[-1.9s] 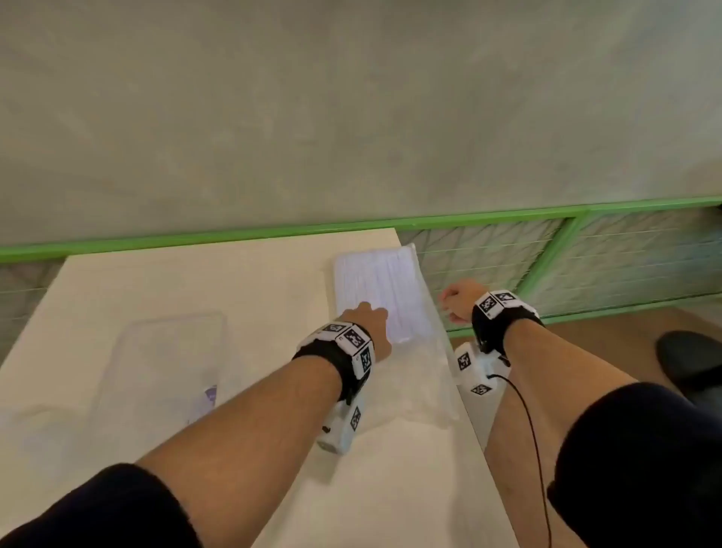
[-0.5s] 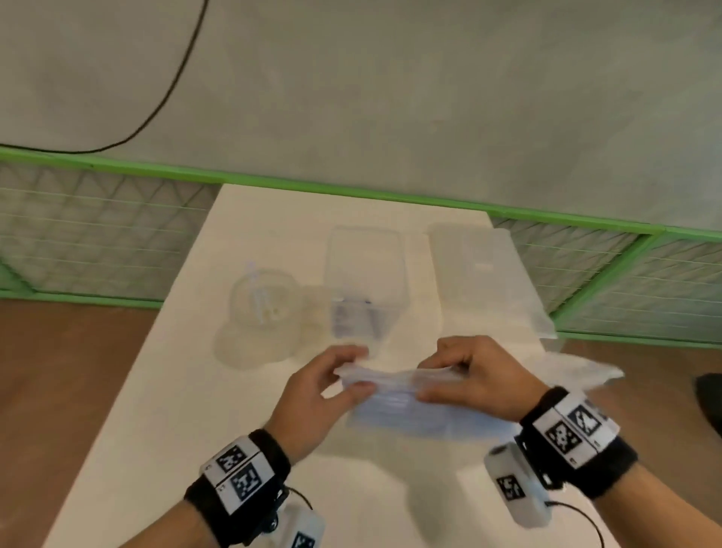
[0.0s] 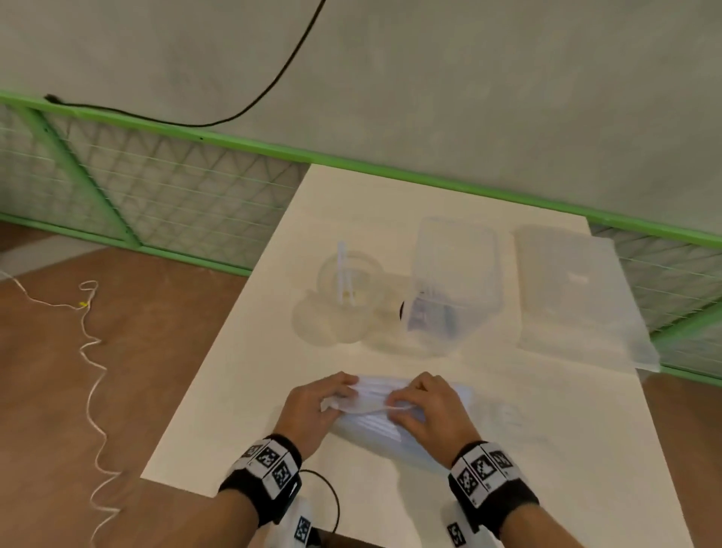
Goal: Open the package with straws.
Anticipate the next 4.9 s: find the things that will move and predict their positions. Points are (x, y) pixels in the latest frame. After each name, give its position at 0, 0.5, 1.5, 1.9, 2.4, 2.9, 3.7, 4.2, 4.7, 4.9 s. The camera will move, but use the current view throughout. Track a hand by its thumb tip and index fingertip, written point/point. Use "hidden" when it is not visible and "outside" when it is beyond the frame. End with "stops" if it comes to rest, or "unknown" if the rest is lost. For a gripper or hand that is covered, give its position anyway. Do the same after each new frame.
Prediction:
clear plastic package of straws: (389, 416) (390, 415) (365, 419) (373, 403) (379, 399) (382, 399) (376, 395) (377, 405) (389, 413) (393, 413)
left hand: (337, 411)/(358, 402) (346, 403)/(355, 398) (301, 401)/(308, 402) (287, 367)/(294, 367) (294, 364)/(287, 361) (307, 378)/(303, 378) (297, 371)/(316, 338) (305, 393)/(308, 346) (325, 388)/(335, 365) (338, 371)/(342, 391)
right hand: (390, 413)/(386, 406) (411, 394)/(396, 388) (312, 395)/(315, 394) (464, 377)/(462, 378) (533, 393)/(530, 391) (532, 385)/(531, 379) (512, 433)/(450, 400) (476, 424)/(446, 375) (467, 427)/(450, 370) (470, 423)/(452, 369)

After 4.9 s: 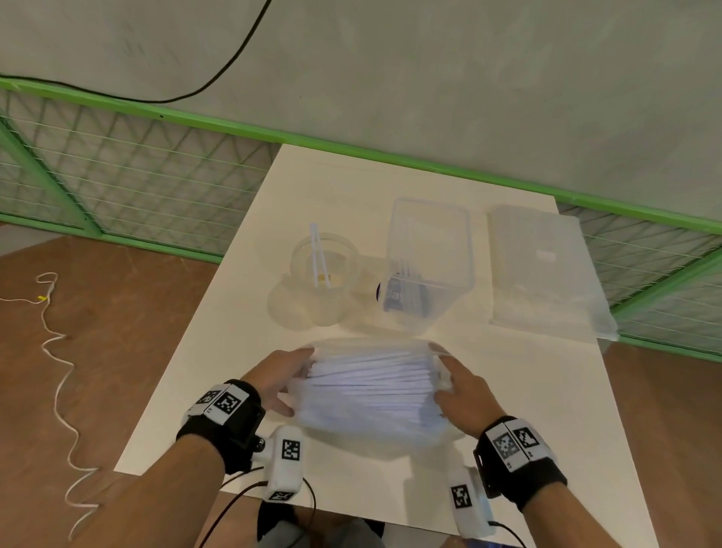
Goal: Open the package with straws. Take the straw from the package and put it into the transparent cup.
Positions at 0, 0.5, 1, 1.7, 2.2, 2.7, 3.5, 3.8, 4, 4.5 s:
clear plastic package of straws: (370, 391) (375, 383) (374, 386) (367, 399) (376, 392) (376, 385) (384, 386) (385, 386) (387, 385) (378, 376)
left hand: (315, 353)/(320, 373) (275, 369)/(317, 370) (291, 400)/(310, 330) (285, 402)/(301, 331) (283, 407)/(304, 325) (297, 405)/(314, 329) (313, 410)/(316, 333) (316, 410)/(314, 330) (317, 408)/(314, 330) (315, 404)/(315, 326)
right hand: (444, 396)/(427, 346) (481, 384)/(445, 361) (472, 423)/(440, 345) (465, 421)/(435, 341) (467, 418)/(447, 339) (458, 404)/(437, 341) (337, 393)/(335, 368) (342, 391)/(338, 379) (346, 387)/(344, 383) (367, 370)/(380, 371)

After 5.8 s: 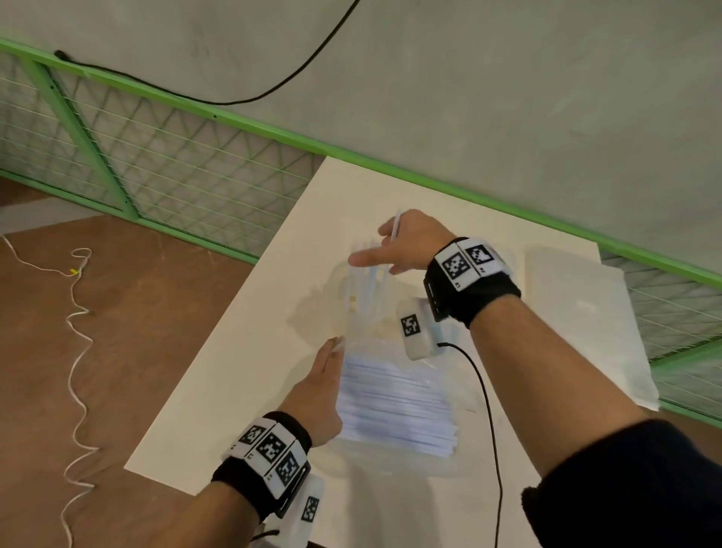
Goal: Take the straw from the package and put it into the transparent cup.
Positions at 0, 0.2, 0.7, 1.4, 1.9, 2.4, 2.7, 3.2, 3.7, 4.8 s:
small bunch of wrapped white straws: (375, 269) (356, 279) (356, 279) (356, 279) (356, 279) (356, 279) (356, 279) (356, 279) (356, 279) hidden
bunch of wrapped white straws: hidden hidden hidden hidden (389, 402) (368, 413) (370, 419) (379, 407) (444, 369) (359, 282)
left hand: (323, 413)/(344, 338) (324, 417)/(344, 342) (338, 428)/(346, 346) (324, 430)/(343, 349) (324, 424)/(341, 347) (325, 425)/(342, 348) (329, 424)/(344, 345) (323, 422)/(340, 345) stops
right hand: (349, 257)/(384, 248) (383, 227)/(405, 195) (364, 432)/(361, 373) (373, 416)/(366, 407) (385, 407)/(382, 393) (367, 417)/(366, 403) (367, 425)/(360, 400) (371, 414)/(379, 392) (432, 348)/(436, 365) (404, 244)/(410, 214)

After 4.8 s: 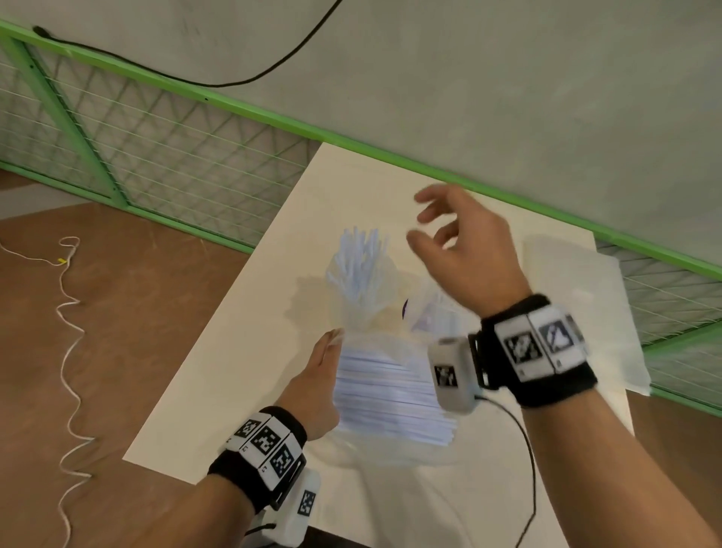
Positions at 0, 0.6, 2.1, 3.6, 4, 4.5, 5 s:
clear plastic package of straws: (393, 395) (405, 397) (404, 398) (392, 402) (377, 394) stops
bunch of wrapped white straws: hidden hidden (396, 432) (370, 266) (362, 266) (351, 256) (342, 258)
left hand: (324, 406)/(342, 330) (337, 417)/(355, 338) (332, 417)/(350, 339) (327, 416)/(342, 338) (316, 413)/(338, 336) (316, 411)/(336, 334) (317, 407)/(335, 331)
right hand: (408, 231)/(414, 201) (372, 459)/(366, 428) (361, 437)/(368, 418) (354, 235)/(382, 213) (356, 277)/(421, 235) (312, 271)/(375, 206) (324, 256)/(331, 250)

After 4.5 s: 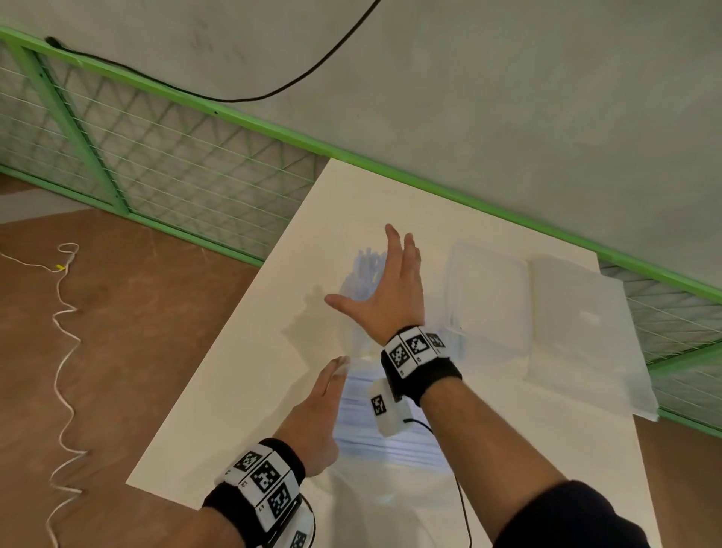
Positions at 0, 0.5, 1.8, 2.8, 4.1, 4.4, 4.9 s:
clear plastic package of straws: (389, 427) (388, 423) (392, 420) (426, 432) (423, 433) (420, 428) (413, 429)
bunch of wrapped white straws: (367, 279) (355, 280) (370, 296) (384, 289) stops
bunch of wrapped white straws: hidden hidden hidden hidden (405, 463) (417, 466) (441, 446)
left hand: (326, 436)/(347, 356) (326, 431)/(346, 353) (326, 432)/(349, 355) (352, 439)/(380, 365) (348, 441)/(371, 363) (347, 436)/(373, 361) (343, 437)/(370, 360)
right hand: (327, 293)/(390, 229) (337, 277)/(345, 271) (373, 250)/(380, 249) (402, 502)/(395, 475) (392, 467)/(397, 438) (404, 480)/(411, 465) (414, 446)/(426, 448)

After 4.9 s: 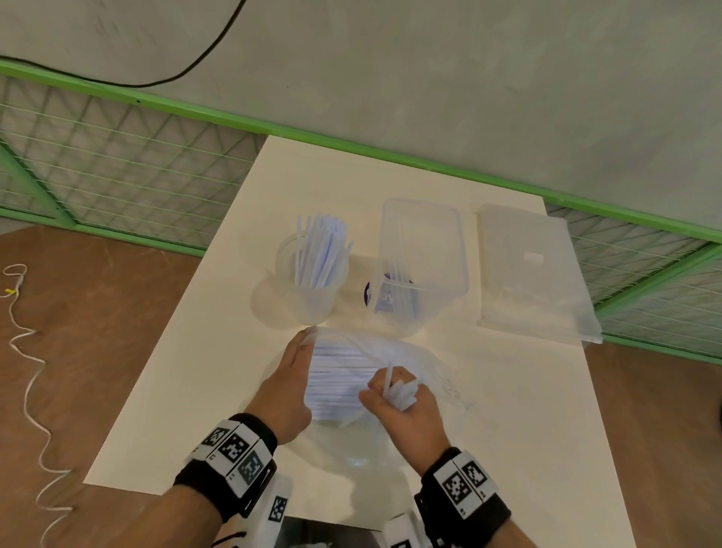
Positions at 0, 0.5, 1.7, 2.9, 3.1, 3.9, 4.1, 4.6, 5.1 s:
bunch of wrapped white straws: (395, 395) (417, 390) (323, 240) (316, 254) stops
bunch of wrapped white straws: hidden hidden hidden hidden hidden hidden hidden (373, 418) (391, 401)
right hand: (362, 398)/(374, 398) (401, 386)/(412, 403) (295, 195)/(335, 162) (376, 445)/(358, 410) (371, 444)/(359, 416) (364, 415)/(354, 405) (363, 411)/(353, 397) (355, 413)/(350, 397) (361, 396)/(368, 411)

